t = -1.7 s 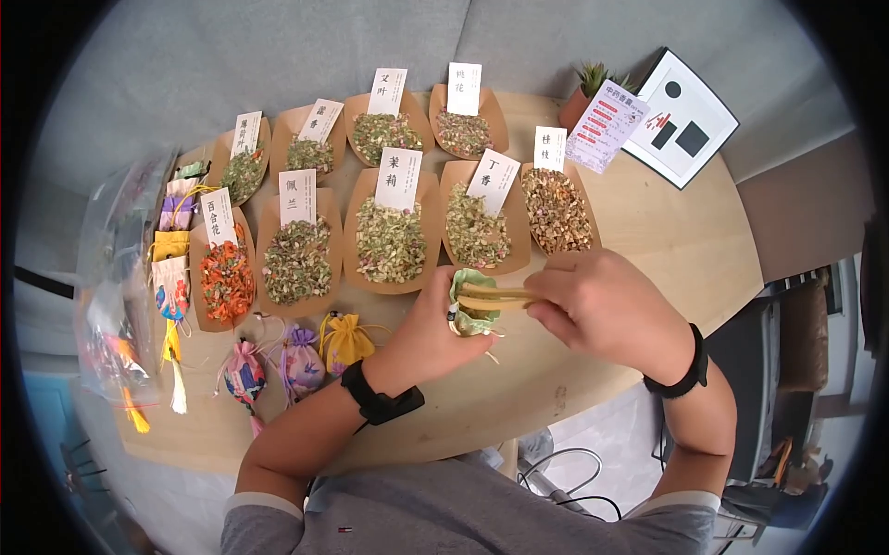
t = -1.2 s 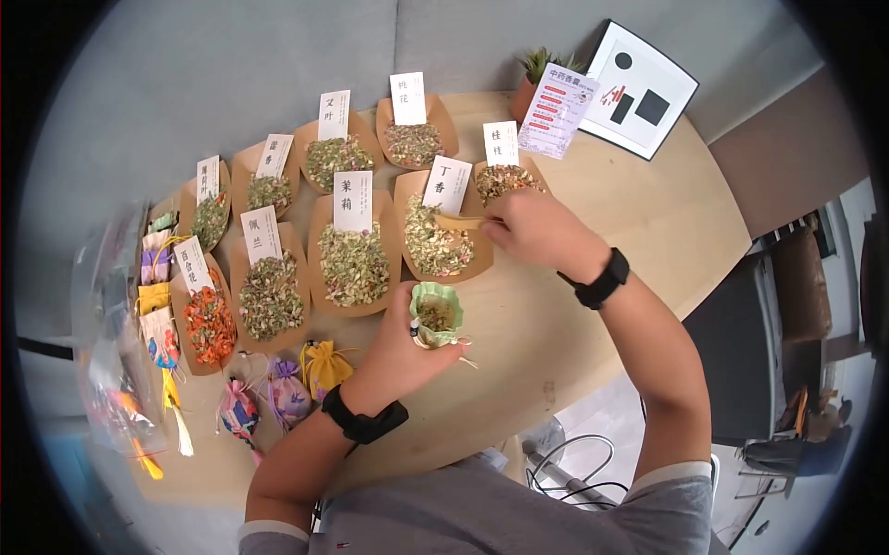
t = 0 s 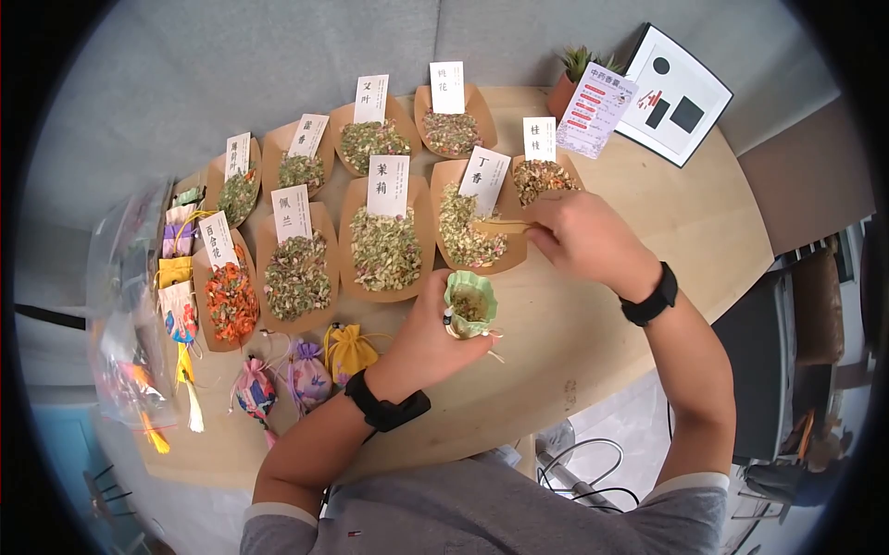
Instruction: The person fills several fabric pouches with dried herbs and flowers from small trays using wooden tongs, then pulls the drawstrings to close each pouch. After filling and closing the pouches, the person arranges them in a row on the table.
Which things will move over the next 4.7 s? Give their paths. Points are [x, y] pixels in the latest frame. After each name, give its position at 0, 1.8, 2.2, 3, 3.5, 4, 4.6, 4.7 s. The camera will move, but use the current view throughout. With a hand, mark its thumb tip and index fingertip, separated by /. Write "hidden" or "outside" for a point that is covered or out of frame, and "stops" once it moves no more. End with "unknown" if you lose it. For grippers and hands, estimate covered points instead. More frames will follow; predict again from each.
wooden tongs: [508, 226] [489, 255] [492, 248] [505, 287] [510, 234] [487, 236] stops
right hand: [540, 234]/[539, 226] [512, 264]/[523, 260] [519, 259]/[521, 249] [547, 292]/[547, 279] [539, 246]/[548, 241] [513, 238]/[516, 233] [521, 251]/[516, 240] [526, 246]/[524, 239]

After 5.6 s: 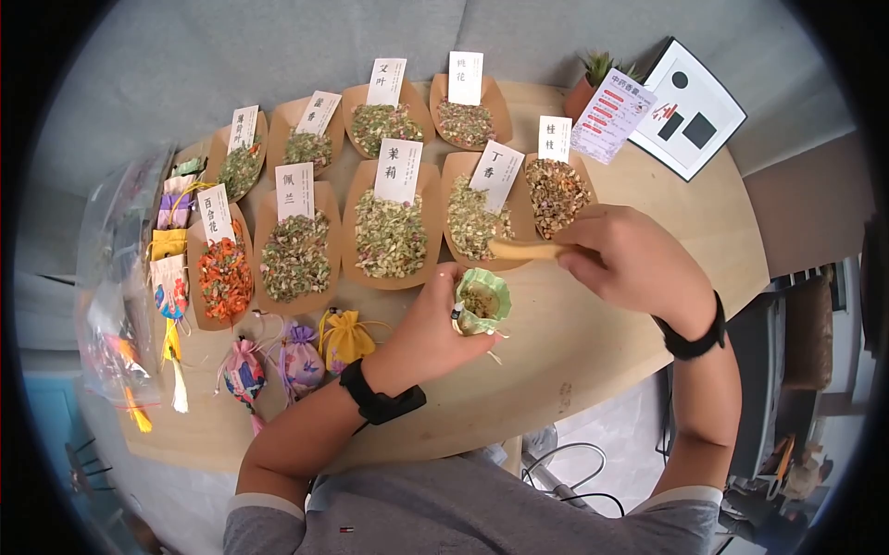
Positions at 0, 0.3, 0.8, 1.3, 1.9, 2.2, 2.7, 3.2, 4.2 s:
wooden tongs: [536, 251] [525, 246] [497, 254] [499, 248] [531, 241] [525, 290] [511, 233] [496, 247] [532, 274]
right hand: [570, 267]/[575, 262] [546, 251]/[558, 253] [522, 264]/[532, 262] [532, 261]/[529, 256] [566, 260]/[562, 245] [566, 305]/[561, 285] [534, 242]/[540, 242] [519, 259]/[513, 244] [568, 291]/[563, 272]

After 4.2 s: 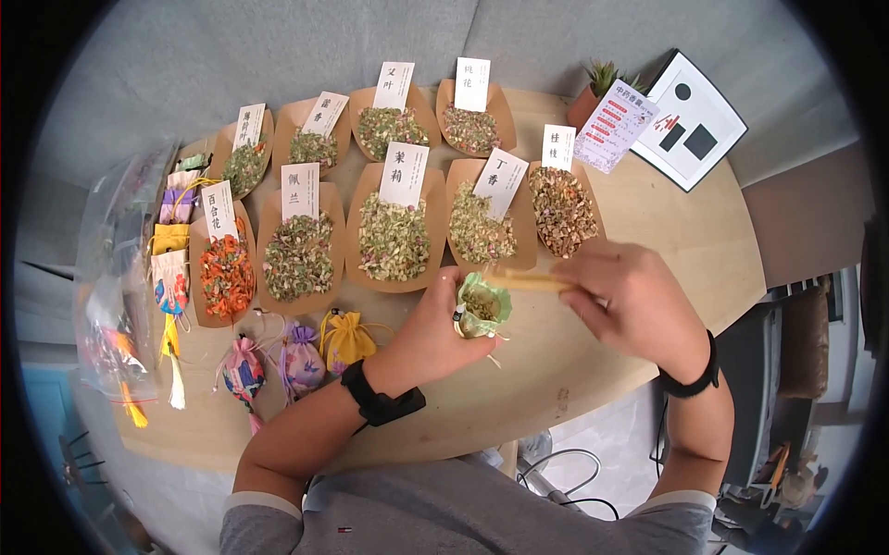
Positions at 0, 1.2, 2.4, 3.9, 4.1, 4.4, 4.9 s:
wooden tongs: [535, 280] [499, 251] [514, 262] [539, 297] [548, 299] [560, 311] [541, 285]
light green drawstring pouch: [482, 305] [482, 306] [482, 305] [481, 308] [482, 310] [453, 301] [493, 295]
left hand: [497, 340]/[472, 275] [497, 341]/[469, 277] [498, 340]/[470, 278] [497, 341]/[473, 278] [496, 344]/[473, 282] [481, 339]/[445, 265] [509, 325]/[471, 249]
right hand: [570, 297]/[565, 279] [531, 261]/[531, 260] [539, 275]/[545, 269] [572, 318]/[569, 297] [581, 327]/[580, 303] [580, 337]/[584, 322] [502, 333]/[519, 283]

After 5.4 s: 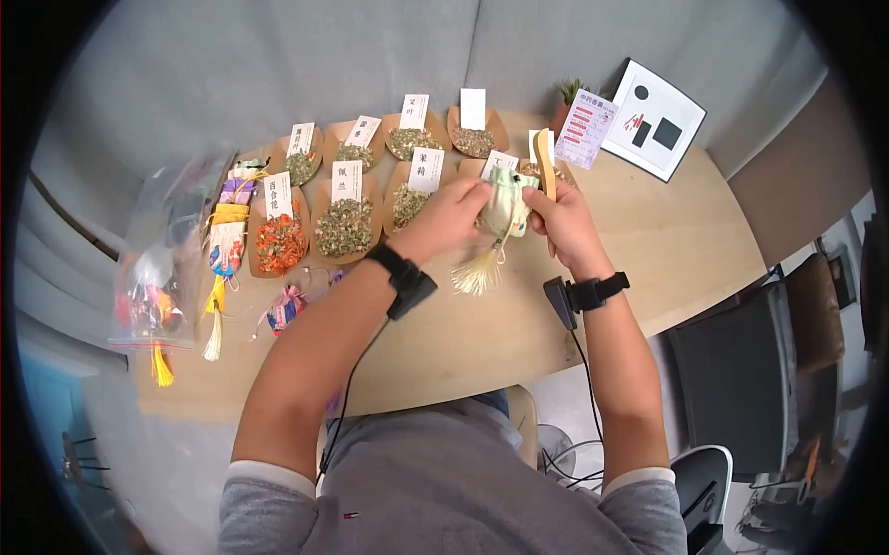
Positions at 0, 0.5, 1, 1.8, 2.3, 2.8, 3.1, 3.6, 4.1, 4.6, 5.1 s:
wooden tongs: [547, 173] [569, 184] [504, 217] [471, 289] [498, 278] [532, 266] [550, 270] [443, 316] [429, 325] [433, 331] [422, 351]
light green drawstring pouch: [506, 205] [523, 210] [434, 268] [384, 355] [396, 355] [438, 323] [445, 293] [433, 287] stops
left hand: [490, 183]/[494, 190] [509, 191]/[516, 193] [398, 265]/[405, 263] [282, 329]/[300, 361] [296, 336]/[303, 364] [445, 339]/[441, 293] [447, 303]/[439, 264] [440, 308]/[453, 304] [424, 317]/[436, 318] [231, 238]/[221, 216] [192, 256]/[197, 243]
right hand: [525, 191]/[522, 193] [543, 194]/[540, 198] [471, 238]/[466, 243] [455, 311]/[451, 331] [492, 312]/[484, 331] [532, 272]/[505, 277] [531, 283]/[528, 279] [499, 316]/[501, 291] [485, 304]/[485, 260] [441, 361]/[422, 341] [427, 378]/[417, 360]

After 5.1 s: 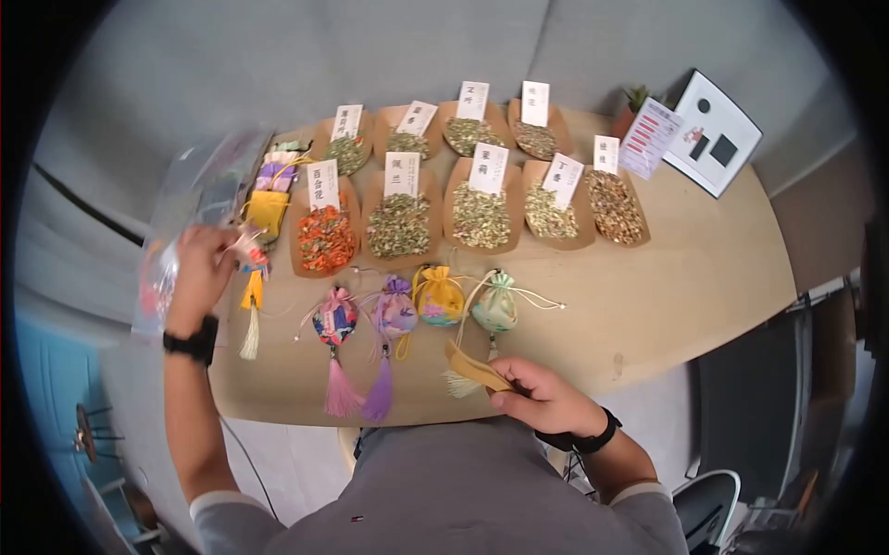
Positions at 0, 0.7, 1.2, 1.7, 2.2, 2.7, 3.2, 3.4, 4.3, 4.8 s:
wooden tongs: [486, 376] [502, 454] [626, 361] [653, 227] [638, 226] [662, 222] [654, 223] [642, 218] [657, 223] [669, 228]
cream pouch with red and blue print: [250, 248] [477, 414] [603, 313] [621, 281] stops
left hand: [227, 255]/[232, 241] [448, 429]/[456, 426] [616, 349]/[606, 263] [635, 300]/[620, 250] [636, 294]/[618, 243] stops
right hand: [490, 405]/[480, 385] [519, 439]/[508, 422] [624, 341]/[626, 318] [667, 243]/[667, 229] [656, 237]/[658, 233] [679, 235]/[676, 225] [670, 233]/[669, 230] [659, 229]/[658, 230] [674, 235]/[672, 228] [685, 239]/[683, 236]

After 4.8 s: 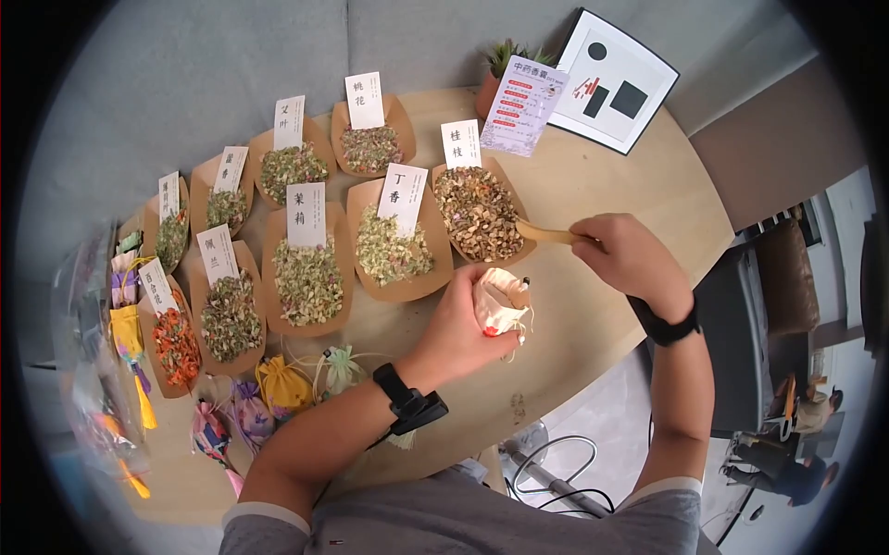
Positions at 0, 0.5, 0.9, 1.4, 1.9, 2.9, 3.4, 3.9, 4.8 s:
wooden tongs: [556, 236] [511, 238] [515, 234] [545, 278] [529, 220] [518, 200] [536, 211] [512, 214] [501, 213]
cream pouch with red and blue print: [501, 302] [501, 302] [500, 303] [498, 302] [469, 316] [484, 283] stops
left hand: [516, 332]/[487, 271] [513, 334]/[486, 271] [514, 333]/[485, 271] [515, 332]/[482, 270] [493, 361]/[452, 270] [502, 319]/[465, 246] [500, 318]/[466, 245] stops
right hand: [581, 249]/[578, 242] [540, 244]/[535, 239] [544, 245]/[537, 235] [583, 285]/[575, 268] [544, 243]/[549, 236] [550, 205]/[539, 196] [564, 221]/[551, 205] [543, 210]/[530, 207] [528, 217]/[519, 210]

